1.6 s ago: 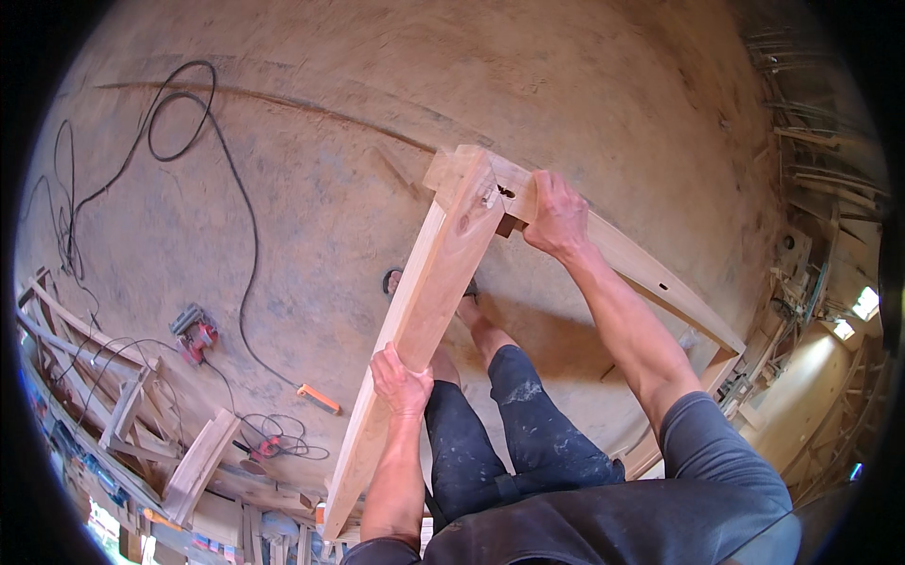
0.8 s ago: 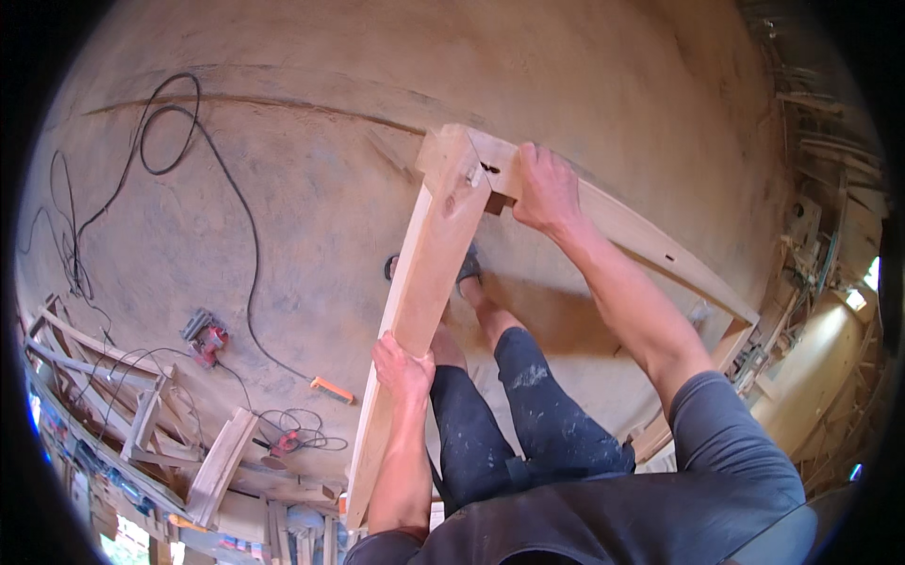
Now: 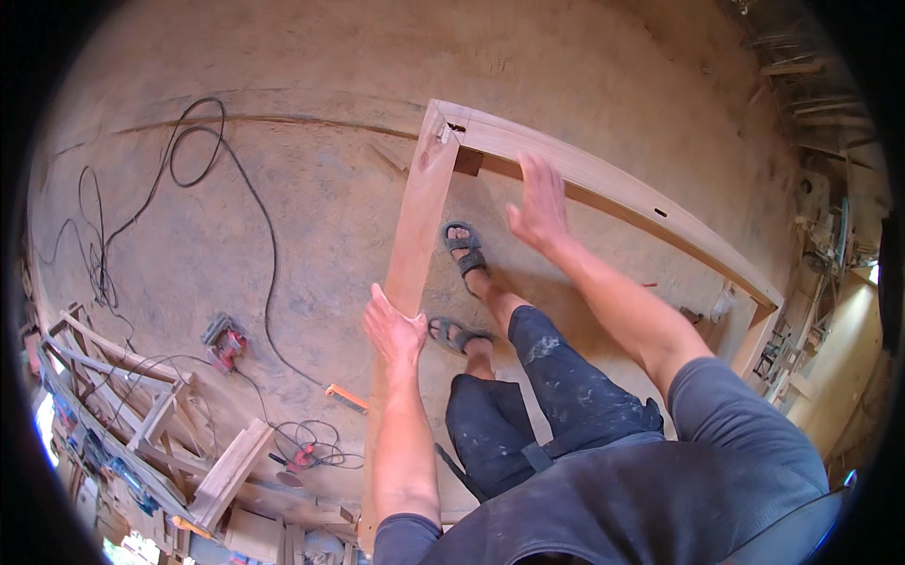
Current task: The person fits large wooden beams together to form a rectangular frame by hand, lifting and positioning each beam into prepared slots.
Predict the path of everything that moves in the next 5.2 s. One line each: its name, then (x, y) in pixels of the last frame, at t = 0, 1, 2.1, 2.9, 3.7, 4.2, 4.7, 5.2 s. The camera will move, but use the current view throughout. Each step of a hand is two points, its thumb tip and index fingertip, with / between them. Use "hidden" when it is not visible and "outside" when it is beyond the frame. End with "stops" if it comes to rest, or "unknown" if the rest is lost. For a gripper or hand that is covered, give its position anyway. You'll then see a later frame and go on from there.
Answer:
large rectangular wooden frame: (421, 219) (352, 425) (352, 425) (362, 423) (371, 423) (380, 432) (392, 437) (385, 433)
left hand: (418, 314)/(373, 289) (490, 494)/(486, 494) (407, 535)/(400, 541) stops
right hand: (514, 207)/(520, 154) (382, 467)/(374, 458) (352, 522)/(347, 510) (357, 522)/(349, 509) (361, 521)/(352, 508) (366, 529)/(355, 517) stops

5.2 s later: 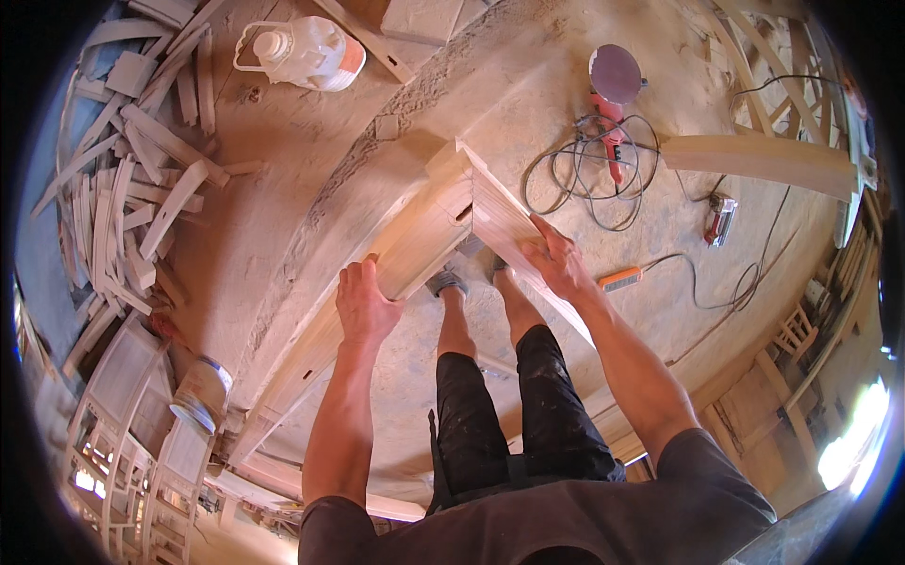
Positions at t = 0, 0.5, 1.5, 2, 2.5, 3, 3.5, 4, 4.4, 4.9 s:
large rectangular wooden frame: (498, 223) (505, 225) (508, 228) (500, 219) (525, 195) (525, 195) (525, 195) (525, 195) (664, 404) (661, 400)
left hand: (395, 293)/(376, 257) (395, 293)/(378, 259) (398, 292)/(375, 257) (400, 287)/(377, 259) (387, 274)/(357, 234) (367, 322)/(348, 287) (558, 441)/(576, 420) (651, 419)/(668, 409) (656, 408)/(675, 399) (657, 408)/(671, 401)
right hand: (523, 249)/(534, 216) (527, 250)/(537, 216) (528, 244)/(538, 209) (520, 242)/(534, 208) (542, 327)/(572, 294) (519, 444)/(533, 428) (544, 484)/(549, 477) (620, 468)/(626, 469) (655, 427)/(664, 431) (656, 426)/(662, 426)

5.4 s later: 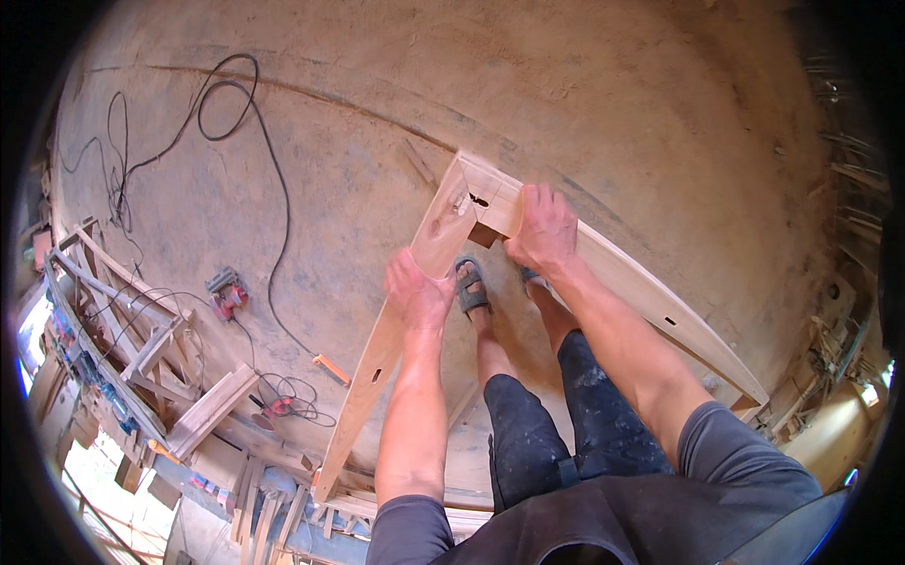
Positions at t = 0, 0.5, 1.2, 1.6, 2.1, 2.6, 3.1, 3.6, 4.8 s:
large rectangular wooden frame: (445, 233) (447, 230) (450, 228) (454, 231) (454, 227) (447, 225) (360, 232) stops
left hand: (450, 265)/(412, 249) (449, 267)/(413, 252) (453, 265)/(418, 250) (453, 270)/(421, 252) (451, 271)/(421, 252) (450, 264)/(414, 241) (459, 358)/(416, 348) (508, 454)/(490, 448) (380, 505)/(377, 510)
right hand: (523, 229)/(527, 199) (524, 235)/(526, 197) (527, 229)/(532, 192) (528, 228)/(533, 191) (530, 225)/(533, 193) (525, 216)/(529, 179) (572, 255)/(591, 194) (553, 365)/(532, 345) (318, 479)/(313, 469)

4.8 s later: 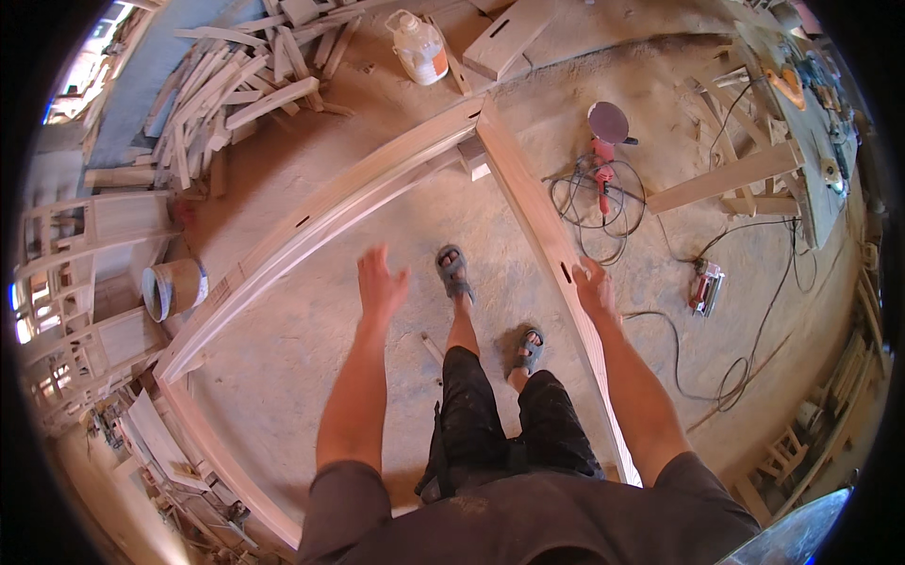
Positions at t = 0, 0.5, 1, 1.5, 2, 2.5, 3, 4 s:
large rectangular wooden frame: (530, 205) (519, 180) (515, 184) (503, 183) (503, 181) (534, 205) stops
left hand: (405, 272)/(384, 245) (417, 183)/(409, 149) (434, 177)/(423, 150) (430, 182)/(418, 154) (432, 180)/(420, 151) (440, 175)/(432, 147) (361, 322)/(341, 310) (268, 452)/(271, 455)
right hand: (575, 267)/(582, 259) (529, 220)/(552, 204) (527, 191)/(545, 182) (513, 191)/(531, 179) (511, 182)/(527, 181) (536, 189)/(541, 186) (565, 199)/(575, 183) (198, 357)/(197, 342)

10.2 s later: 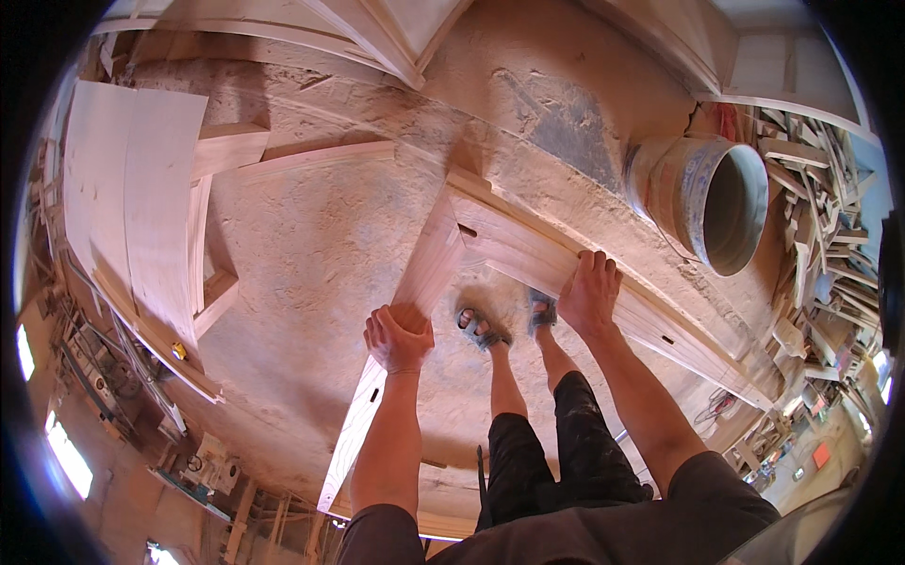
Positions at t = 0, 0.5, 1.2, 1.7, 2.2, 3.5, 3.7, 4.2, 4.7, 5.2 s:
large rectangular wooden frame: (520, 251) (517, 244) (522, 251) (517, 248) (525, 252) (521, 232) (521, 231) (578, 273) stops
left hand: (423, 320)/(390, 308) (422, 320)/(389, 308) (424, 317)/(390, 308) (423, 316)/(388, 306) (422, 314)/(391, 303) (424, 307)/(392, 299) (424, 307)/(391, 299) (401, 296)/(370, 277) (483, 395)/(469, 363) (670, 428)/(680, 404)
right hand: (576, 281)/(582, 260) (573, 283)/(580, 254) (573, 281)/(583, 260) (574, 272)/(582, 254) (578, 277)/(585, 258) (580, 268)/(587, 252) (578, 268)/(587, 249) (571, 342)/(603, 306) (587, 472)/(590, 463) (634, 484)/(635, 477)

